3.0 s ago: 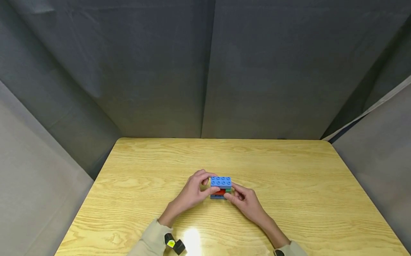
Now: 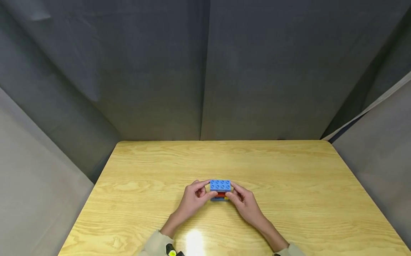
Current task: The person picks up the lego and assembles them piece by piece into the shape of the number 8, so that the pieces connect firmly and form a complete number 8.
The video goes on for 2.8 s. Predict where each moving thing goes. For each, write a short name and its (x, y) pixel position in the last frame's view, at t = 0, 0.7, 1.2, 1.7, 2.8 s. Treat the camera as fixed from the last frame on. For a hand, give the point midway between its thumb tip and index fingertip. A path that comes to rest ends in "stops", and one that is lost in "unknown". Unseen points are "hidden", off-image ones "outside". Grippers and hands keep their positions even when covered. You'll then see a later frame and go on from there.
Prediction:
light blue 2x4 lego brick: (220, 186) (220, 182) (219, 178) (219, 174) (218, 172)
multicolored lego stack: (220, 196) (220, 193) (220, 192) (219, 189) (218, 187)

